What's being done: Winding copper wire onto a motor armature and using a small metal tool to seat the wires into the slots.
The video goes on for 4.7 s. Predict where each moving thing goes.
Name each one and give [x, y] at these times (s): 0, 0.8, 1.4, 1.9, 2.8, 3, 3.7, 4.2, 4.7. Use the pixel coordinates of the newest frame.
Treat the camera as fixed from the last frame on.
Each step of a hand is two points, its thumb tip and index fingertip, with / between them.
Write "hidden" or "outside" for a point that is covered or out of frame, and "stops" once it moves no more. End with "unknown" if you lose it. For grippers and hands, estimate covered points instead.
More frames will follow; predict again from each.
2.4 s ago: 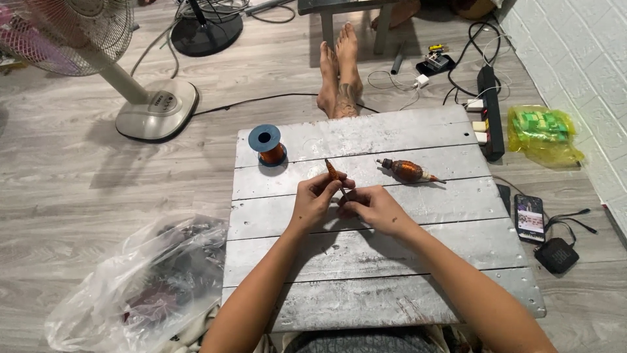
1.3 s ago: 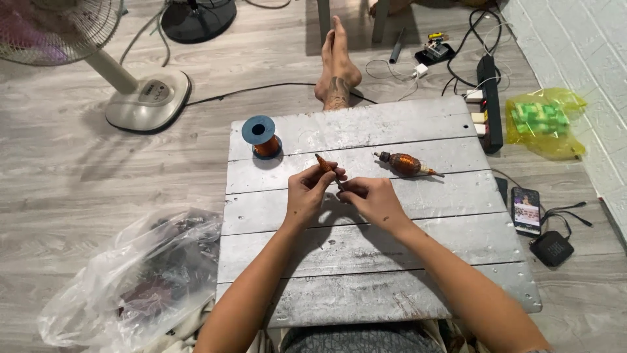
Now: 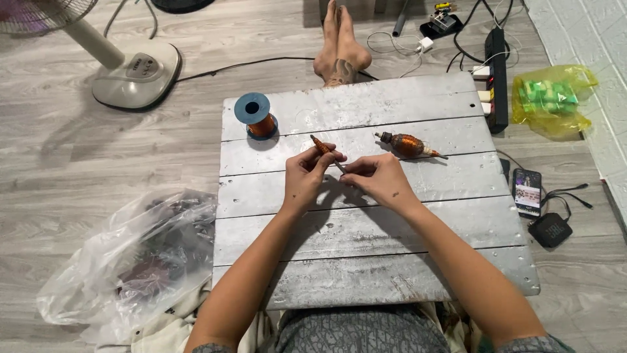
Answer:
thin metal rod wrapped with copper wire: [332, 159] [336, 161] [337, 159] [335, 158] [338, 157] [339, 156] [361, 128] [349, 145] [329, 165]
left hand: [335, 153]/[337, 147] [337, 156]/[338, 147] [334, 154]/[334, 144] [333, 154]/[332, 143] [334, 155]/[330, 142] [336, 154]/[331, 143] [178, 112]/[227, 57] [153, 134]/[209, 72] [454, 331]/[487, 270]
right hand: [338, 180]/[341, 171] [339, 176]/[334, 181] [349, 171]/[345, 167] [350, 170]/[346, 165] [350, 163]/[340, 158] [350, 162]/[346, 158] [360, 146]/[359, 138] [360, 154]/[359, 151] [371, 187]/[314, 199]

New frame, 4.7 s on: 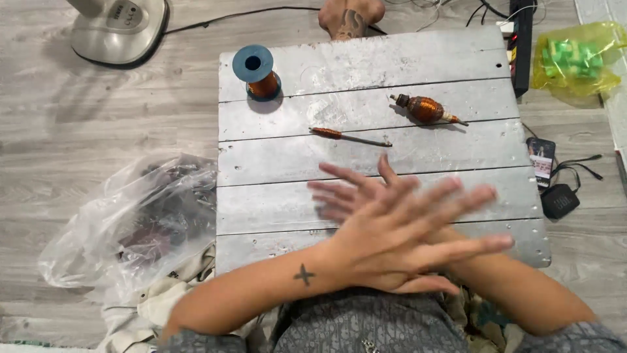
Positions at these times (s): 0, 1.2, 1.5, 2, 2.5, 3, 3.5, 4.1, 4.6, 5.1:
motor armature with copper windings: [424, 110] [424, 110] [424, 110] [424, 110] [424, 110] [424, 110] [429, 111] [446, 100] [434, 109] [443, 117]
left hand: [464, 304]/[504, 245] [289, 169]/[314, 109] [282, 172]/[305, 102] [283, 154]/[318, 101] [328, 129]/[327, 90] [375, 151]/[389, 128] [405, 131]/[424, 100] [421, 123]/[435, 97] [410, 131]/[422, 115] [412, 135]/[425, 128]
right hand: [383, 155]/[319, 166] [482, 172]/[445, 104] [489, 176]/[455, 98] [503, 193]/[482, 104] [313, 258]/[312, 212] [472, 123]/[463, 107] [464, 120]/[442, 104] [479, 105]/[467, 66] [437, 117]/[443, 95] [442, 114]/[441, 113]

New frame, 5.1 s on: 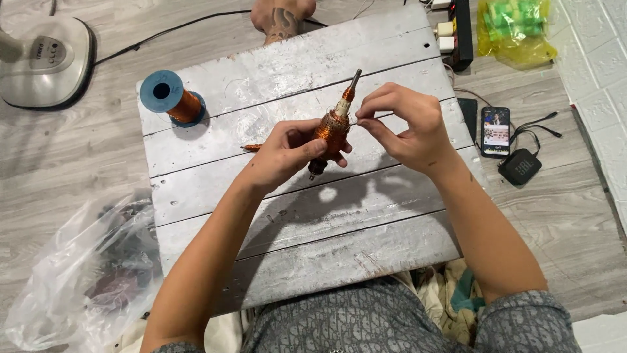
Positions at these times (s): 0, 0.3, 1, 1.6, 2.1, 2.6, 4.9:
motor armature with copper windings: [332, 131] [335, 132] [339, 143] [335, 147] [339, 153] [329, 150] [277, 101]
left hand: [331, 143]/[349, 131] [336, 143]/[353, 132] [347, 152]/[357, 141] [349, 154]/[354, 150] [347, 161]/[352, 158] [334, 159]/[338, 162] [282, 114]/[278, 99]
right hand: [358, 116]/[356, 115] [357, 119]/[357, 121] [353, 118]/[344, 125] [349, 134]/[344, 140] [375, 93]/[375, 93] [466, 43]/[471, 36] [611, 136]/[578, 120]

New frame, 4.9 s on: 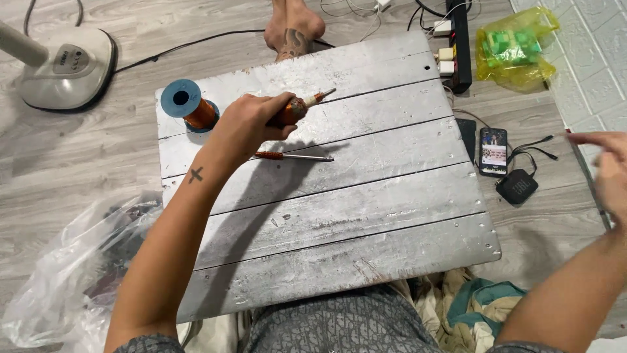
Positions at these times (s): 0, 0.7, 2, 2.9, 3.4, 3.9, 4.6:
motor armature with copper windings: [287, 111] [308, 109] [331, 97] [339, 100] [340, 98] [336, 96] [327, 100]
left hand: [290, 124]/[288, 110] [308, 114]/[306, 103] [306, 148]/[310, 136] [354, 102]/[348, 98] [351, 96]/[349, 97] [347, 97]/[349, 91] [309, 157]/[310, 146]
right hand: [600, 157]/[569, 141] [452, 127]/[449, 125] [584, 251]/[571, 247] [379, 107]/[380, 102] [384, 105]/[382, 91] [386, 99]/[385, 84] [396, 89]/[388, 86]

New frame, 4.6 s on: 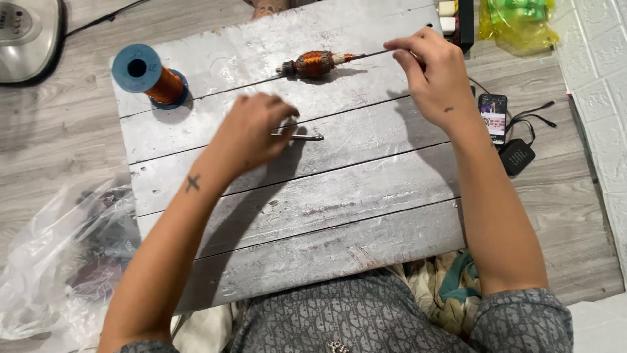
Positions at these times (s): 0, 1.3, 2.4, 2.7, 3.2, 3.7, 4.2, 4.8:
thin metal rod wrapped with copper wire: [294, 137] [296, 197] [270, 176] [270, 179] [286, 197] [280, 183] [285, 204] [261, 177]
left hand: [296, 132]/[296, 119] [317, 173]/[332, 160] [291, 145]/[303, 161] [292, 149]/[299, 169] [315, 181]/[313, 202] [302, 161]/[306, 178] [309, 194]/[305, 214] [284, 151]/[288, 168]
right hand: [395, 51]/[385, 47] [309, 119]/[313, 119] [313, 153]/[313, 154] [311, 156]/[312, 160] [314, 162]/[315, 164] [311, 168]/[310, 169] [310, 168]/[305, 171] [311, 178]/[303, 178]

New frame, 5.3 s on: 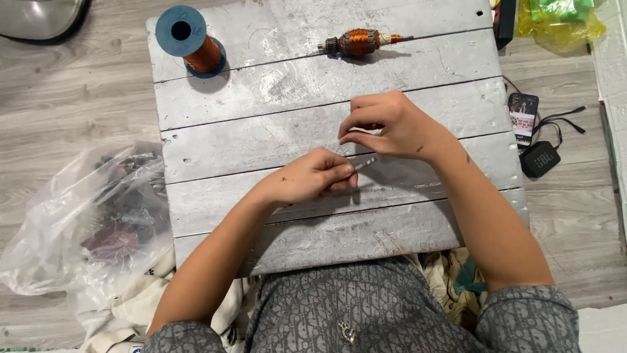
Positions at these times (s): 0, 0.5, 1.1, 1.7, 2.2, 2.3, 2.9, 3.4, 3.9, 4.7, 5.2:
thin metal rod wrapped with copper wire: [340, 175] [312, 152] [338, 177] [313, 155] [314, 163] [318, 167] [317, 147] [315, 154] [318, 147] [330, 163] [308, 132]
left hand: [352, 167]/[349, 188] [326, 130]/[328, 149] [347, 175]/[345, 194] [330, 140]/[330, 162] [329, 152]/[329, 174] [331, 159]/[336, 180] [323, 142]/[332, 154] [323, 150]/[336, 165] [325, 141]/[332, 151] [340, 162]/[337, 184] [313, 130]/[322, 142]
right hand: [338, 135]/[342, 137] [350, 151]/[350, 152] [343, 145]/[342, 148] [352, 152]/[344, 151] [351, 151]/[350, 153] [350, 153]/[348, 154] [347, 157]/[346, 155] [343, 139]/[342, 138] [345, 154]/[345, 154] [342, 135]/[344, 137] [341, 144]/[338, 144]

